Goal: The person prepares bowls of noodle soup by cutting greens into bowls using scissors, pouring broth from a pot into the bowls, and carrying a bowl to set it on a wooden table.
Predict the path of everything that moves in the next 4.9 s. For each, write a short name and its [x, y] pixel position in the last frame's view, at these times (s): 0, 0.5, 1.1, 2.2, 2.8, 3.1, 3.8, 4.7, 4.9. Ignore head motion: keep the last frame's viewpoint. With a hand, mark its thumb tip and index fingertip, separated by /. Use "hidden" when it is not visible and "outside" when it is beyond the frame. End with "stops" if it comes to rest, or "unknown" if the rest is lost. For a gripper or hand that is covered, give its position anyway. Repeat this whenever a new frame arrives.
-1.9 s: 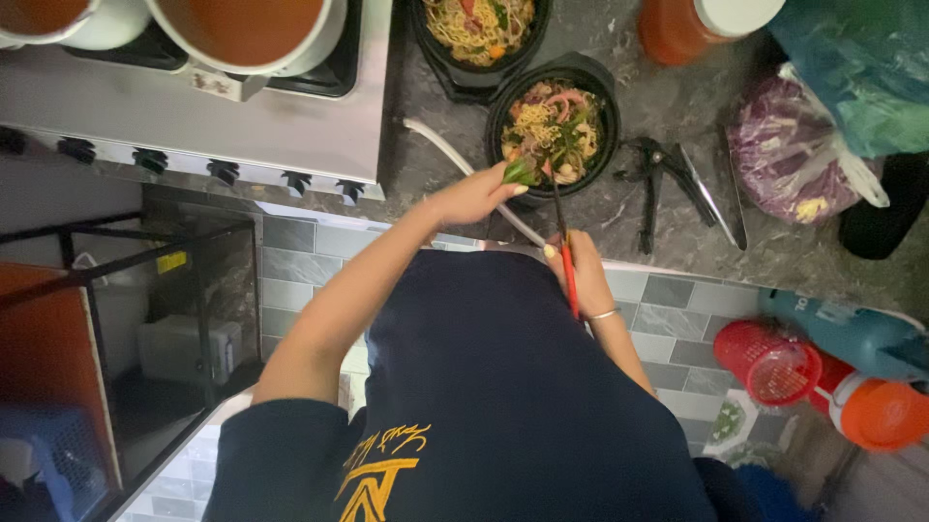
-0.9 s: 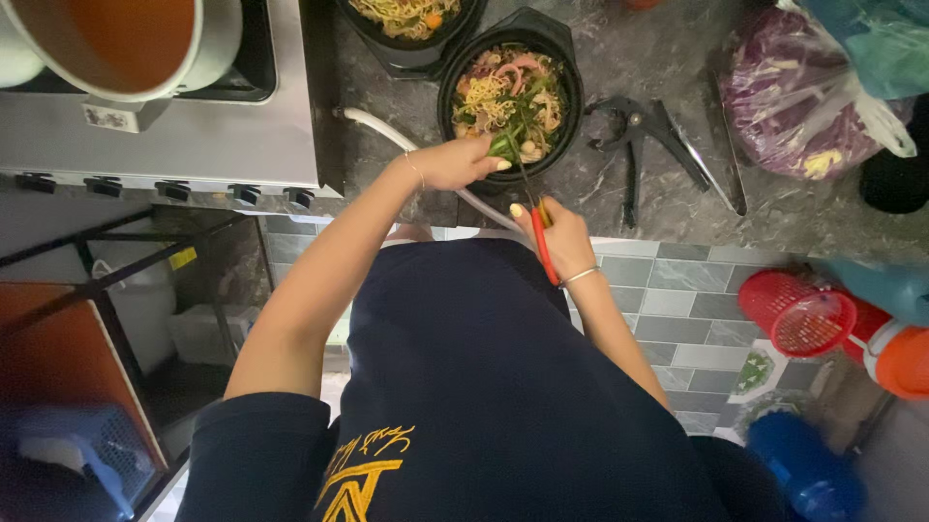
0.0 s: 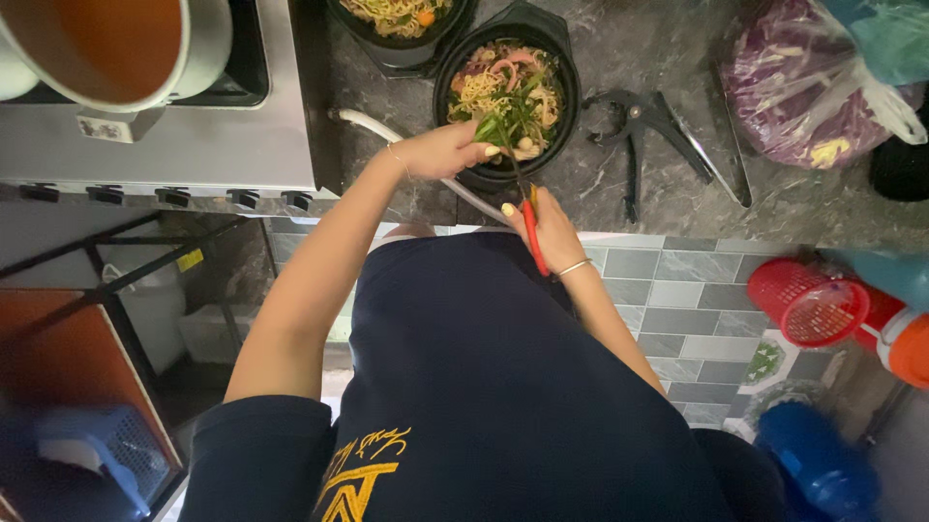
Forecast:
red and yellow handled scissors: [525, 202] [520, 202] [522, 198] [518, 204] [517, 202] [518, 200] [531, 188] [526, 196] [512, 180]
bunch of leafy greens: [492, 130] [489, 139] [496, 135] [495, 137] [489, 137] [488, 135] [490, 128] [472, 115] [461, 108]
left hand: [490, 151]/[484, 148] [496, 156]/[487, 110] [492, 153]/[471, 165] [488, 157]/[469, 111] [489, 157]/[467, 168] [492, 152]/[470, 162] [494, 146]/[478, 162] [477, 133]/[474, 132] [469, 131]/[468, 127]
right hand: [508, 212]/[530, 205] [497, 216]/[526, 204] [508, 196]/[530, 214] [501, 213]/[517, 204] [501, 207]/[522, 210] [503, 201]/[521, 221] [514, 193]/[532, 205] [512, 206]/[530, 197] [493, 198]/[526, 190]

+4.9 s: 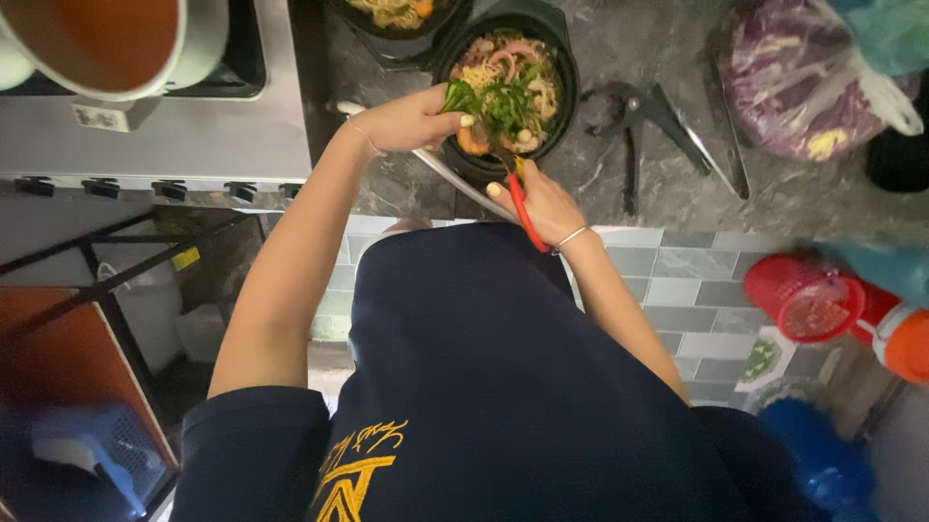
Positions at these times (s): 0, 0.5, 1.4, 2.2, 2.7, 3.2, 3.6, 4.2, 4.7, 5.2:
red and yellow handled scissors: [511, 173] [482, 108] [470, 10] outside outside outside outside outside [455, 5] [460, 7]
bunch of leafy greens: [460, 99] [433, 40] outside outside [401, 19] outside outside outside outside outside
left hand: [468, 121]/[467, 119] [444, 67]/[423, 83] outside/[410, 7] [417, 30]/outside [415, 22]/[415, 12] outside outside outside/[412, 19] outside/[410, 15] outside
right hand: [492, 190]/[525, 183] [462, 119]/[494, 115] [449, 27]/[514, 37] [412, 0]/outside outside [458, 32]/[496, 0] [444, 28]/[482, 5] [429, 18]/[478, 28] [431, 17]/[489, 47] [436, 32]/[491, 24]

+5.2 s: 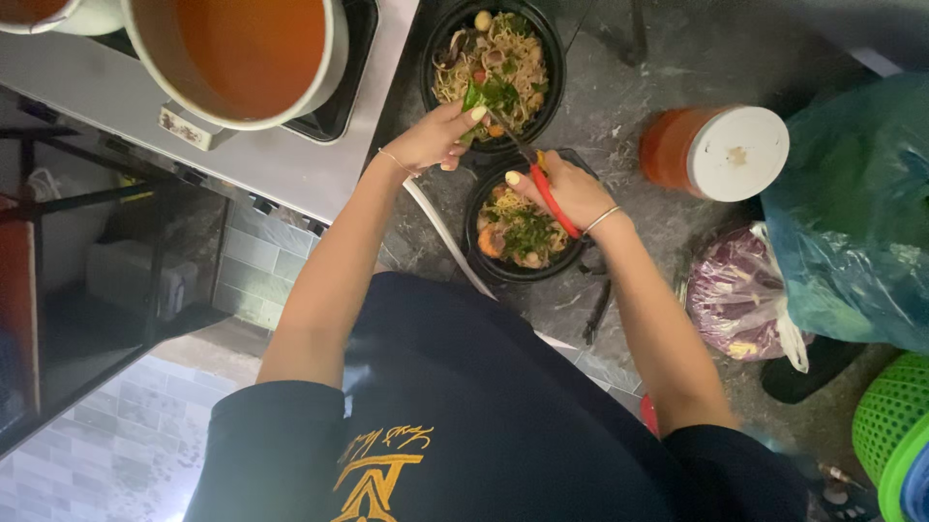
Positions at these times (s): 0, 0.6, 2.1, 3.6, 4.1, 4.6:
red and yellow handled scissors: [533, 164] [526, 159] [527, 162] [536, 173] [530, 171] [555, 143]
bunch of leafy greens: [475, 99] [477, 115] [483, 115] [487, 132] [483, 133] [492, 145]
left hand: [482, 108]/[485, 128] [486, 115]/[493, 138] [490, 117]/[494, 139] [496, 139]/[495, 158] [492, 135]/[487, 159] [491, 152]/[494, 152]
right hand: [510, 179]/[549, 180] [508, 162]/[532, 192] [506, 168]/[543, 199] [518, 193]/[552, 188] [513, 177]/[551, 201] [533, 156]/[541, 172]

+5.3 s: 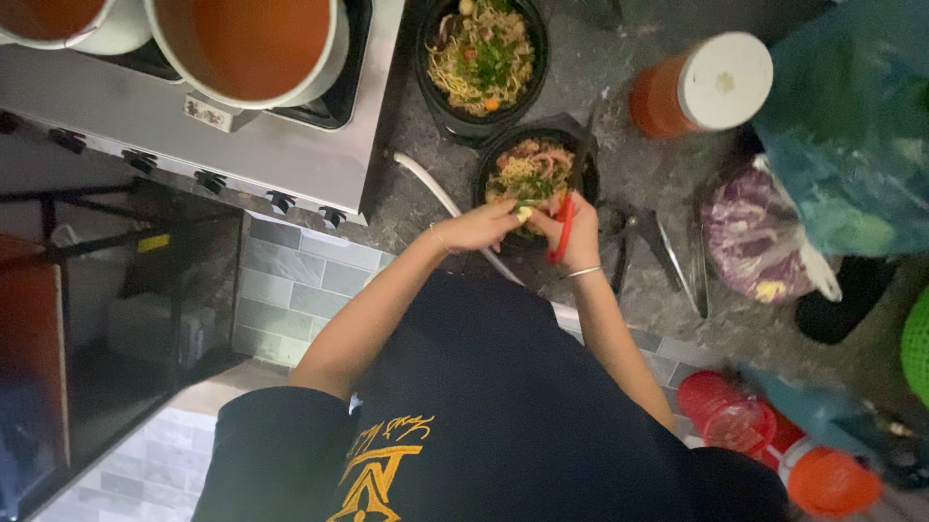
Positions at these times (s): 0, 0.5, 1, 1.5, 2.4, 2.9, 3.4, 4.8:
red and yellow handled scissors: [572, 191] [590, 214] [565, 256] [551, 251] [556, 263] [546, 262] [545, 255] [538, 263]
bunch of leafy greens: [524, 209] [541, 206] [531, 188] [528, 194] [516, 196] [526, 196] [532, 200] [521, 193]
left hand: [521, 218]/[529, 213] [526, 204]/[527, 216] [521, 191]/[527, 186] [518, 198]/[521, 197] [507, 198]/[511, 196] [517, 201]/[521, 191] [520, 203]/[525, 195] [509, 199]/[512, 189]
right hand: [531, 211]/[553, 211] [557, 217]/[570, 221] [542, 260]/[556, 255] [532, 259]/[554, 260] [543, 262]/[551, 281] [535, 264]/[542, 275] [536, 258]/[536, 268] [528, 265]/[530, 274]

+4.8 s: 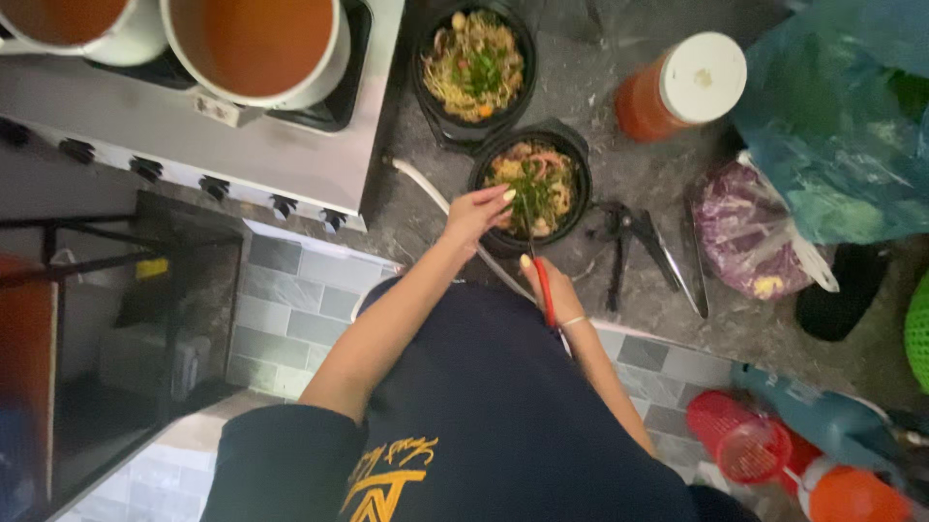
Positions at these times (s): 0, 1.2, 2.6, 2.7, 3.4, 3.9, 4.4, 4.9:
red and yellow handled scissors: [536, 260] [527, 270] [539, 261] [544, 261] [529, 266] [528, 260] [539, 261] [544, 208]
bunch of leafy greens: [517, 193] [514, 209] [533, 204] [535, 213] [520, 197] [517, 202] [519, 188] [480, 93]
left hand: [505, 197]/[508, 189] [506, 214]/[498, 201] [527, 212]/[530, 200] [540, 227]/[535, 199] [509, 197]/[514, 189] [515, 209]/[506, 191] [510, 190]/[513, 183] [471, 103]/[471, 86]
right hand: [527, 260]/[529, 272] [520, 272]/[524, 295] [534, 261]/[527, 289] [540, 257]/[524, 287] [521, 267]/[518, 282] [520, 265]/[512, 277] [532, 260]/[524, 285] [529, 219]/[541, 226]

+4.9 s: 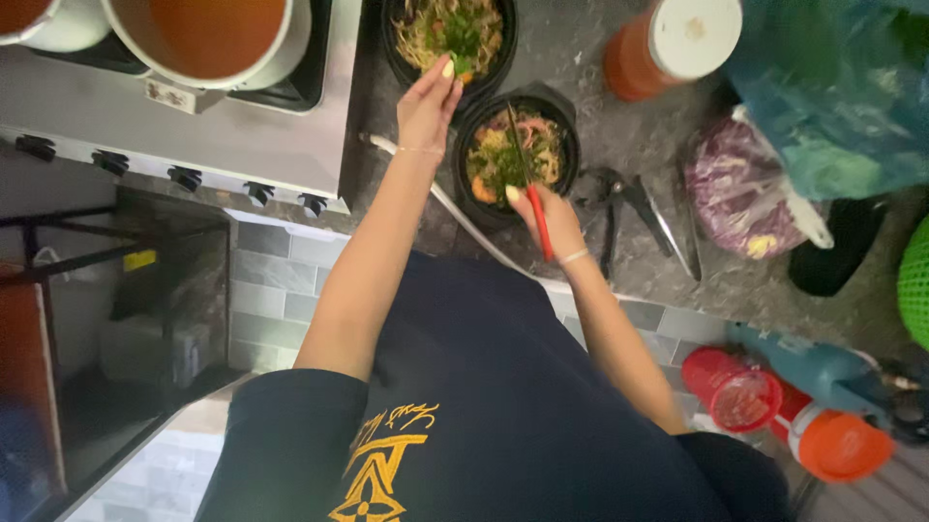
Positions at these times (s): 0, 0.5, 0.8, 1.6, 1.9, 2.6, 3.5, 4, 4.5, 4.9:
red and yellow handled scissors: [530, 184] [486, 97] [485, 92] [484, 101] [485, 109] [487, 117] [486, 117] [560, 139] [640, 271] [614, 248]
bunch of leafy greens: [456, 64] [450, 28] [447, 38] [444, 39] [446, 49] [444, 51] [443, 58] hidden hidden hidden
left hand: [447, 76]/[446, 57] [443, 39]/[439, 19] [439, 48]/[433, 33] [439, 45]/[441, 38] [440, 56]/[437, 47] [425, 48]/[438, 45] [432, 61]/[407, 50] [442, 23]/outside [411, 248]/[411, 213] [363, 309]/[368, 287]
right hand: [514, 197]/[527, 202] [480, 99]/[478, 144] [475, 92]/[486, 140] [475, 104]/[485, 142] [476, 113]/[489, 154] [479, 120]/[485, 156] [479, 125]/[491, 159] [558, 141]/[535, 170] [625, 271]/[646, 271] [612, 244]/[637, 242]

